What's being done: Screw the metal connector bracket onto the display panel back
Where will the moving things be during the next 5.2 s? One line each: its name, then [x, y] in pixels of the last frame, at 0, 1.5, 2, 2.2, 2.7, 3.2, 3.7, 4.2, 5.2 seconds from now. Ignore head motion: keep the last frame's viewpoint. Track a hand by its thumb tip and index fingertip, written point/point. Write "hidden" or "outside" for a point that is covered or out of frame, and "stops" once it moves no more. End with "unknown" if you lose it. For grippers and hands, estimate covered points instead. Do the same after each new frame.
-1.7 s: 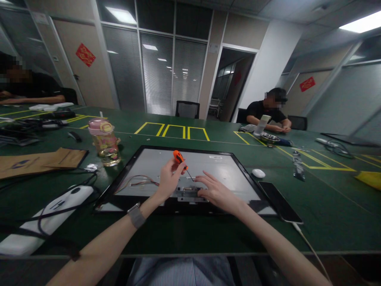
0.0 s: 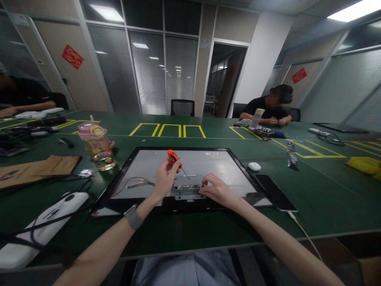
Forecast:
orange and black screwdriver: [177, 162] [172, 162] [176, 167] [176, 169] [176, 173] stops
left hand: [180, 162]/[180, 159] [174, 157]/[169, 147] [179, 166]/[174, 152] [179, 168]/[175, 154] [175, 164]/[178, 159] [167, 157]/[174, 153] [174, 160]/[176, 155] [171, 159]/[175, 153] [174, 161]/[175, 154]
right hand: [202, 191]/[201, 193] [197, 170]/[194, 171] [195, 175]/[190, 176] [195, 175]/[190, 175] [195, 175]/[190, 175] [195, 175]/[191, 176] [195, 175]/[193, 177] [195, 176]/[194, 178] [198, 188]/[194, 176]

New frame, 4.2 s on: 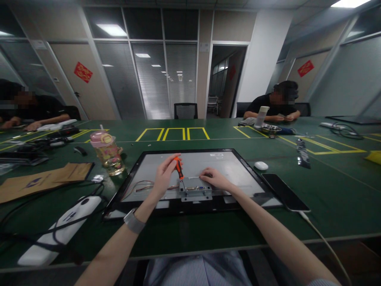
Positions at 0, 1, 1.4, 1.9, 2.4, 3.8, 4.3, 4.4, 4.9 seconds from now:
right hand: [200, 177]/[199, 179] [204, 189]/[199, 178] stops

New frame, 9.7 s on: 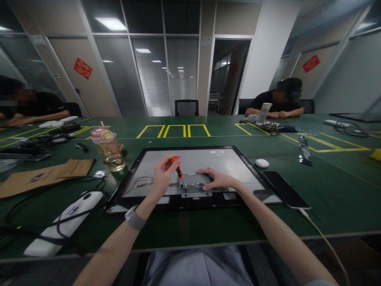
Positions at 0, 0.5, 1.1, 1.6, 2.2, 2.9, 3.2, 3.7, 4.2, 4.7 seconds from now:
left hand: [179, 161]/[180, 157] [180, 162]/[181, 159] [174, 159]/[180, 154] [179, 161]/[181, 157] [174, 158]/[177, 158] [170, 157]/[178, 156] [176, 158]/[179, 157] [182, 164]/[183, 156] [181, 164]/[183, 157] [177, 162]/[181, 156]

